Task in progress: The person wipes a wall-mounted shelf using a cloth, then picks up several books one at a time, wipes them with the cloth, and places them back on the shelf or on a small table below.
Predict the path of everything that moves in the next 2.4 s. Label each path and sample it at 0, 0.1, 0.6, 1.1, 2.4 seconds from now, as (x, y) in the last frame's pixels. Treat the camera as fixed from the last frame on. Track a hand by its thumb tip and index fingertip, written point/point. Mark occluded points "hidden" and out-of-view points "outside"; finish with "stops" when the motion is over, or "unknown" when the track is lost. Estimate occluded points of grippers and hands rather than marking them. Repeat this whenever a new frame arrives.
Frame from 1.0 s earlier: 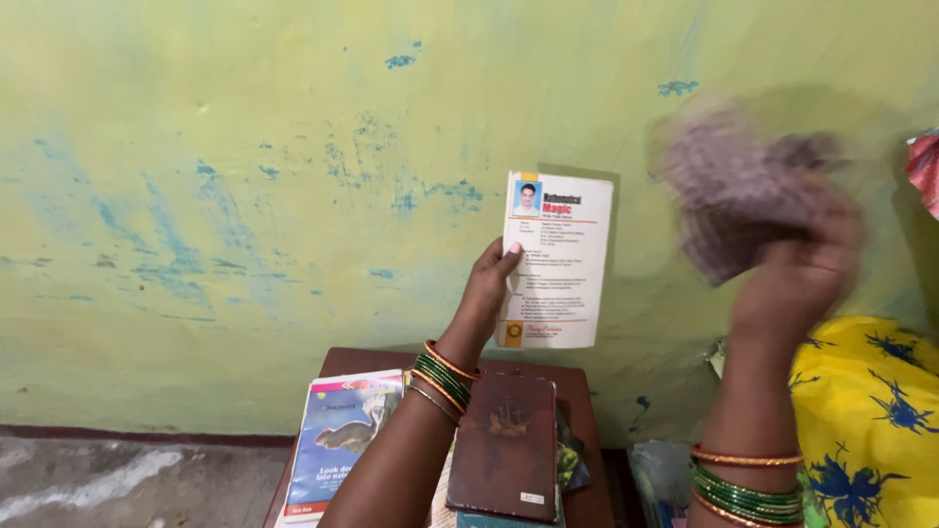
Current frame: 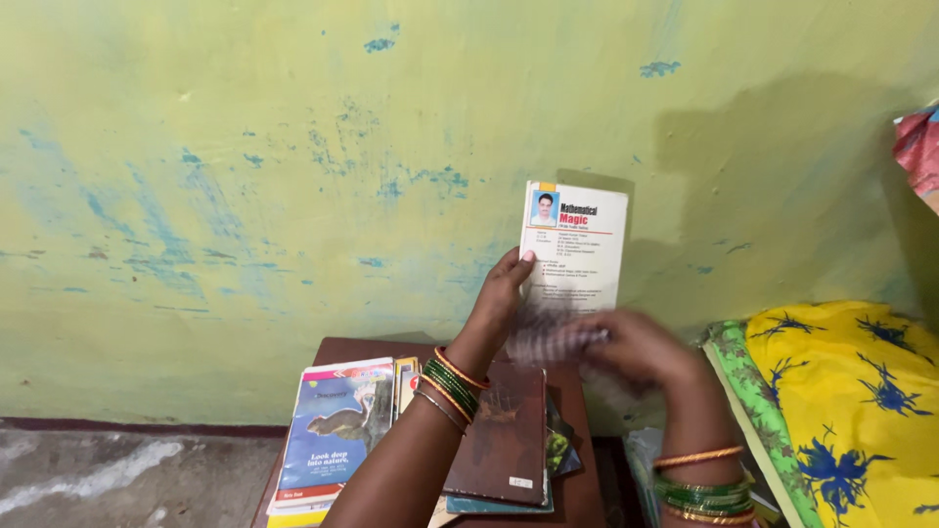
purple checked cloth: (565, 340) (574, 385) (651, 214) (620, 268) (831, 251)
left hand: (532, 251)/(548, 247) (524, 258)/(537, 253) (539, 257)/(554, 254) (556, 258)/(569, 255) (526, 251)/(536, 255)
right hand: (589, 344)/(573, 316) (590, 346)/(576, 323) (649, 261)/(655, 254) (623, 270)/(621, 247) (882, 265)/(937, 272)

